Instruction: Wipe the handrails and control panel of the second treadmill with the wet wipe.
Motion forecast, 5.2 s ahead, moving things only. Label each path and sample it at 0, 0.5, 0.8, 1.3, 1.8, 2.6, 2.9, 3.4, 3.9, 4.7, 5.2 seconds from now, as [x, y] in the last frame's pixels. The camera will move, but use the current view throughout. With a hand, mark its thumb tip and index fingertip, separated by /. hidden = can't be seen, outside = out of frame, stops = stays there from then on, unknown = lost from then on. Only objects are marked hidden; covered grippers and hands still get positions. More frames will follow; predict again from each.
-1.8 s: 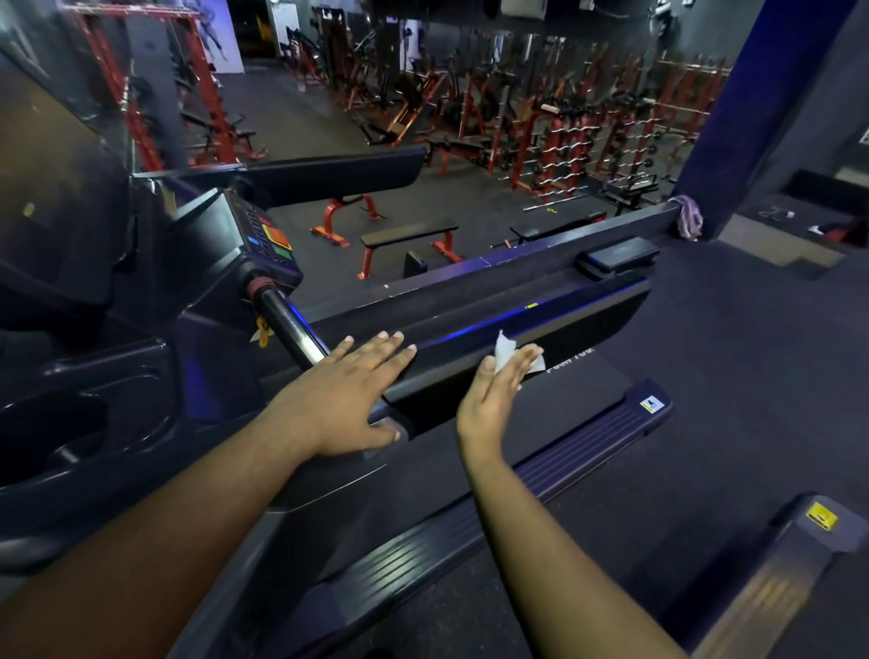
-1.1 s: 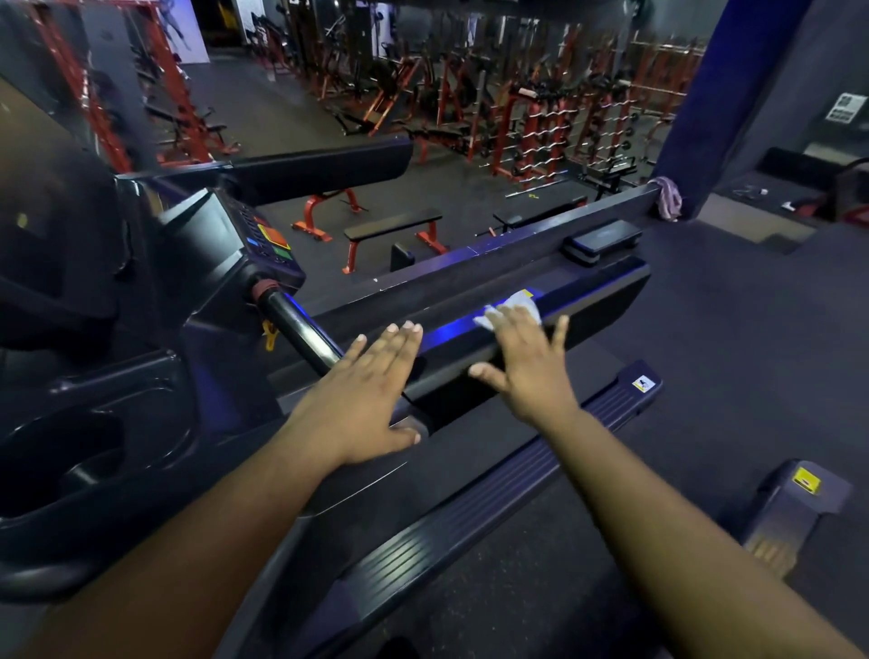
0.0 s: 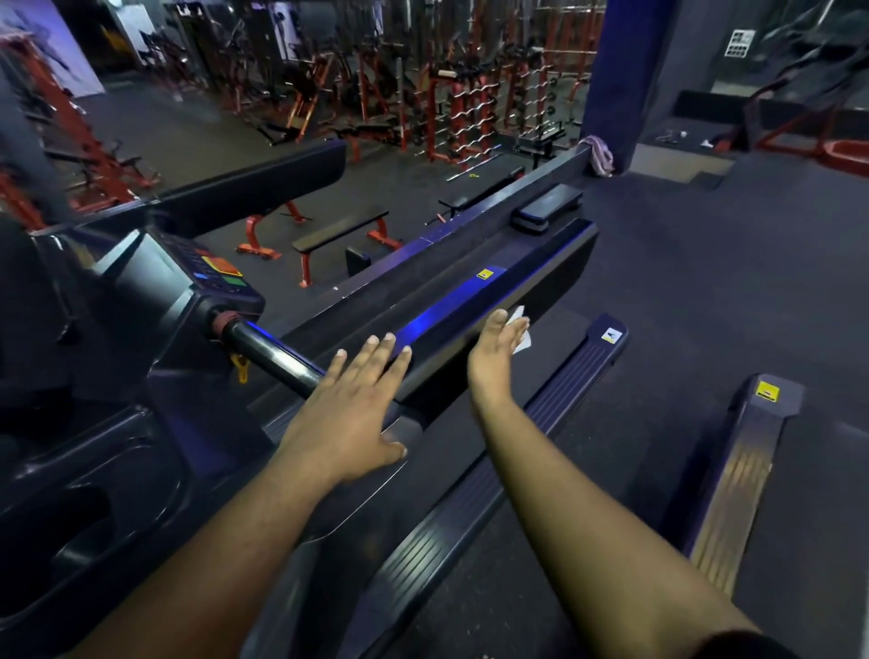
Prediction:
white wet wipe: [519, 330] [512, 273] [469, 304] [521, 264] [563, 248] [534, 316] [562, 286] [510, 282] [372, 372] [254, 463] [164, 514]
left hand: [410, 440]/[407, 338] [419, 429]/[407, 334] [443, 413]/[427, 324] [443, 403]/[434, 321] [440, 403]/[434, 320] [435, 402]/[432, 320] [435, 398]/[432, 319] [419, 412]/[379, 330] [320, 504]/[261, 408] outside/[40, 544] outside/[31, 548]
right hand: [496, 309]/[523, 322] [475, 323]/[491, 280] [461, 382]/[452, 310] [502, 326]/[498, 275] [517, 268]/[539, 244] [491, 309]/[526, 305] [530, 262]/[559, 271] [461, 321]/[484, 282] [357, 471]/[354, 373] [177, 593]/[247, 443] [154, 652]/[148, 517]

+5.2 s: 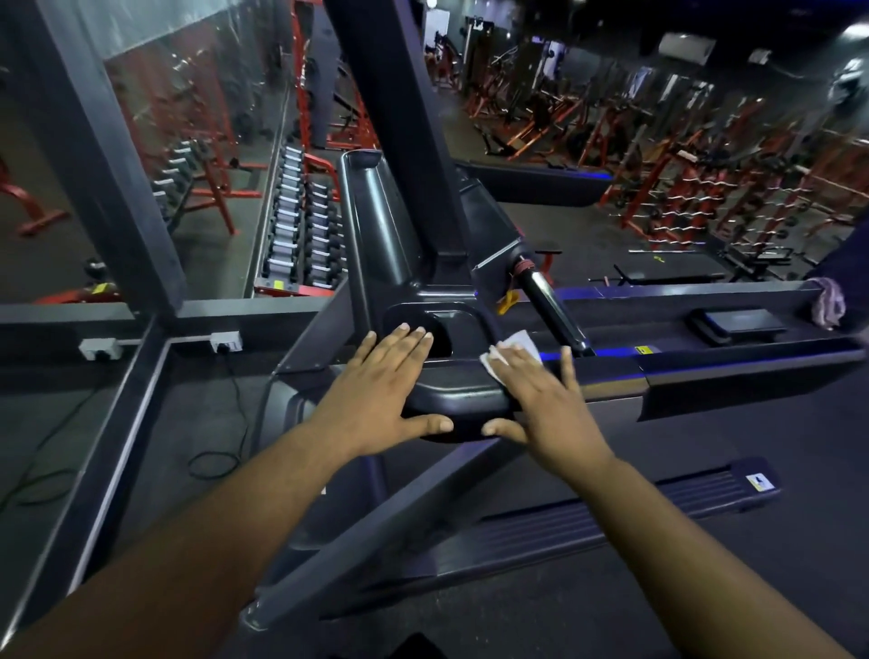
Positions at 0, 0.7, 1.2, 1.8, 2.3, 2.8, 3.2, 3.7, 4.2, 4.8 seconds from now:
white wet wipe: [511, 355] [508, 339] [469, 319] [400, 331] [430, 347] [483, 309] [480, 320] [462, 332] [468, 328] [483, 351]
left hand: [449, 422]/[427, 330] [435, 397]/[416, 300] [411, 381]/[399, 289] [398, 394]/[396, 286] [400, 387]/[397, 286] [410, 372]/[399, 286] [409, 376]/[396, 284] stops
right hand: [477, 426]/[486, 353] [466, 417]/[489, 336] [434, 373]/[455, 324] [337, 426]/[390, 339] [361, 450]/[412, 359] [436, 328]/[481, 297] [409, 394]/[458, 333] [418, 396]/[447, 340] [429, 390]/[455, 331] [401, 415]/[465, 355]

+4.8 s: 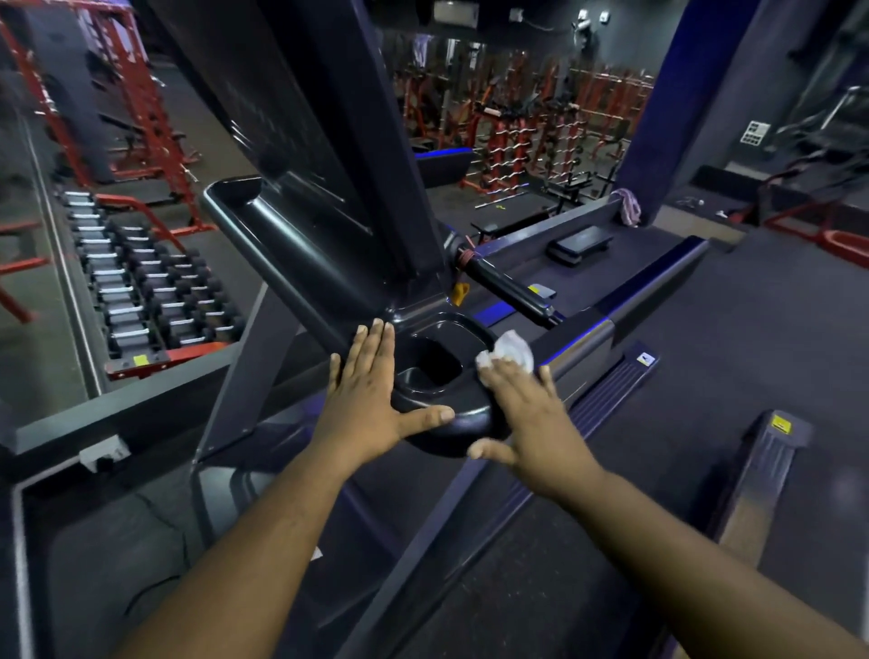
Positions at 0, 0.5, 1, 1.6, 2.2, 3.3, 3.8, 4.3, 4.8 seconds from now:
white wet wipe: [508, 353] [562, 340] [699, 335] [784, 304] [844, 278] [790, 217] [754, 198] [713, 188] [683, 183]
left hand: [452, 411]/[383, 319] [512, 392]/[482, 318] [682, 334]/[675, 324] [769, 295]/[768, 303] [820, 259]/[827, 262] [784, 216]/[779, 219] [742, 198]/[740, 201] [710, 200]/[708, 200] [682, 186]/[671, 187]
right hand: [467, 447]/[482, 362] [538, 406]/[542, 340] [708, 323]/[712, 318] [804, 303]/[798, 307] outside/[859, 292] [806, 208]/[803, 215] [772, 187]/[772, 192] [721, 174]/[721, 182] [680, 161]/[680, 171]

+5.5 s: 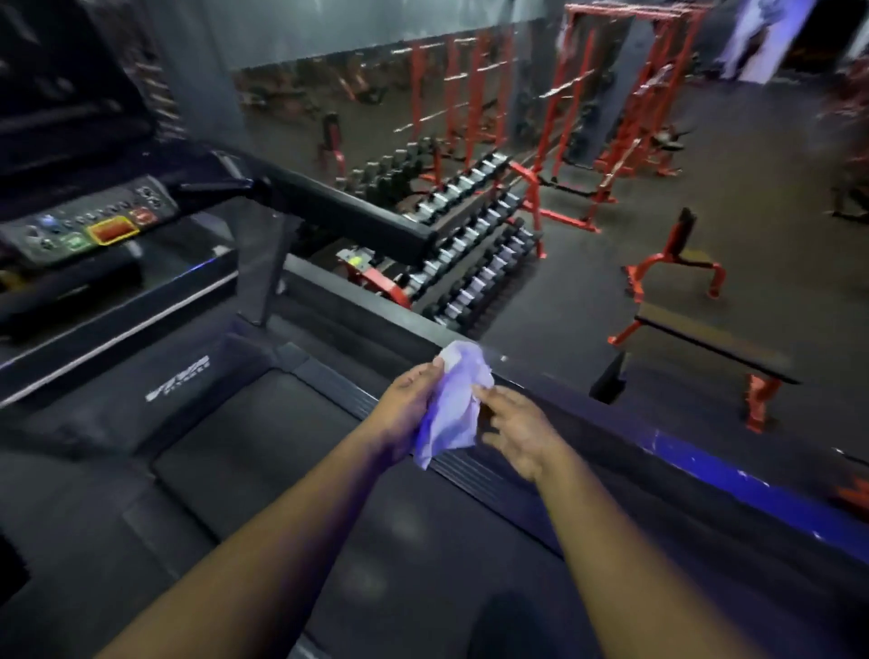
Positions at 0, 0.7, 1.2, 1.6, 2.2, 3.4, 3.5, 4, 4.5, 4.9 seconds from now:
white wet wipe: [454, 401] [321, 281] [208, 259] [137, 243] [159, 197] [68, 350] [43, 394] [11, 516] outside outside
left hand: [446, 365]/[458, 388] [257, 273]/[250, 280] [106, 260]/[112, 237] [27, 263]/[40, 234] [96, 203]/[81, 202] [89, 332]/[84, 344] [52, 392]/[49, 389] outside outside outside
right hand: [471, 388]/[465, 396] [365, 237]/[347, 217] [258, 212]/[248, 207] [194, 182]/[183, 178] [189, 150]/[174, 144] [92, 320]/[70, 359] [81, 366]/[54, 388] [16, 506]/[3, 505] outside outside

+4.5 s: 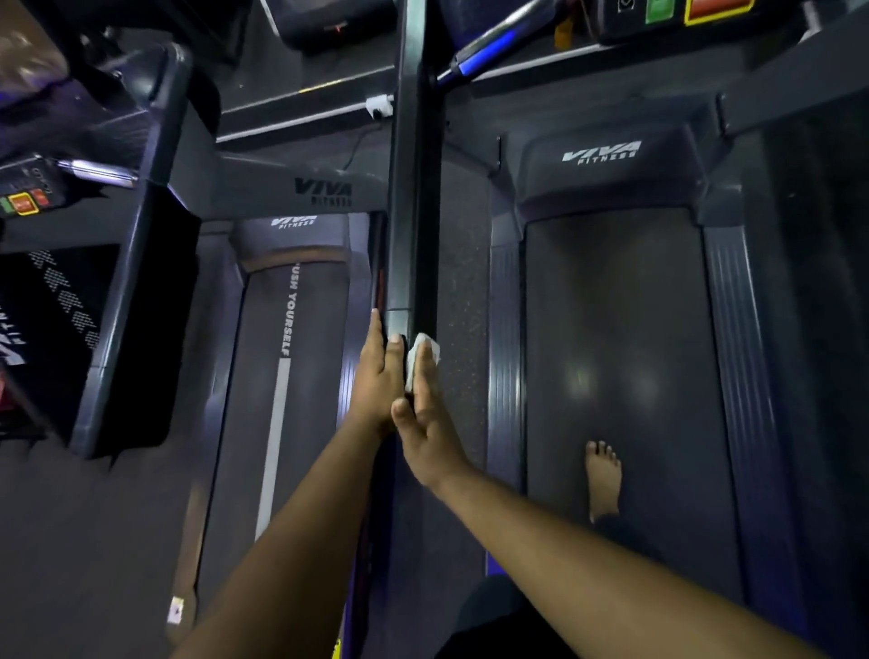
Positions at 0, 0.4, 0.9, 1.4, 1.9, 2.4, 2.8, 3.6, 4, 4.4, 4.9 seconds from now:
white wet wipe: [422, 357] [427, 336] [427, 345] [430, 322] [434, 298] [440, 270] [435, 271] [425, 274] [420, 242] [417, 177] [422, 167]
left hand: [394, 336]/[375, 310] [394, 337]/[374, 306] [390, 335]/[375, 306] [391, 330]/[376, 302] [389, 332]/[372, 306] [391, 334]/[373, 307] [393, 326]/[374, 298] [396, 269]/[380, 242] [399, 236]/[382, 212] [398, 212]/[383, 193] [398, 211]/[384, 192]
right hand: [391, 394]/[424, 343] [394, 382]/[430, 326] [428, 355]/[427, 336] [409, 375]/[436, 338] [414, 308]/[439, 294] [408, 275]/[435, 268] [398, 293]/[432, 266] [406, 297]/[433, 270] [402, 260]/[428, 231] [397, 189]/[423, 177] [397, 171]/[427, 161]

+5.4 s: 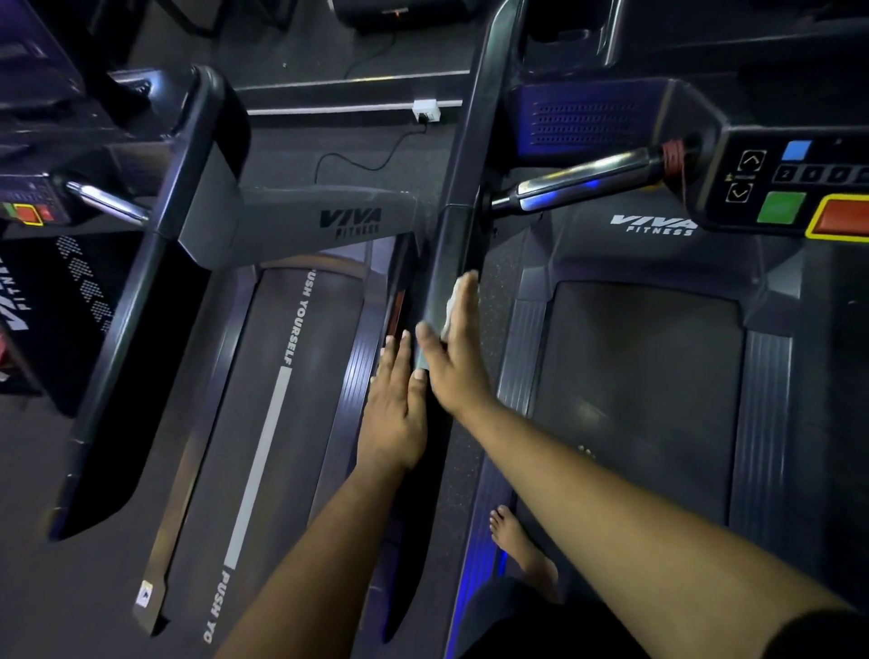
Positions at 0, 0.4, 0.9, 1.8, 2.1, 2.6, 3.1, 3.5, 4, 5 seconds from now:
white wet wipe: [454, 303] [473, 208] [472, 182] [400, 547] [390, 604] [458, 484] [520, 373] [569, 183] [612, 174] hidden
left hand: [417, 371]/[406, 334] [418, 373]/[405, 336] [416, 372]/[403, 337] [358, 553]/[336, 511] [362, 551]/[338, 508] [374, 540]/[353, 493] [458, 432]/[411, 375] [479, 324]/[436, 270] [513, 245]/[471, 187] [503, 249]/[465, 180]
right hand: [417, 317]/[467, 278] [409, 277]/[442, 212] [414, 258]/[437, 192] [352, 625]/[374, 525] outside/[412, 545] [436, 503]/[441, 485] [522, 367]/[517, 360] [592, 191]/[575, 167] [569, 225]/[596, 177] [508, 216]/[511, 197]

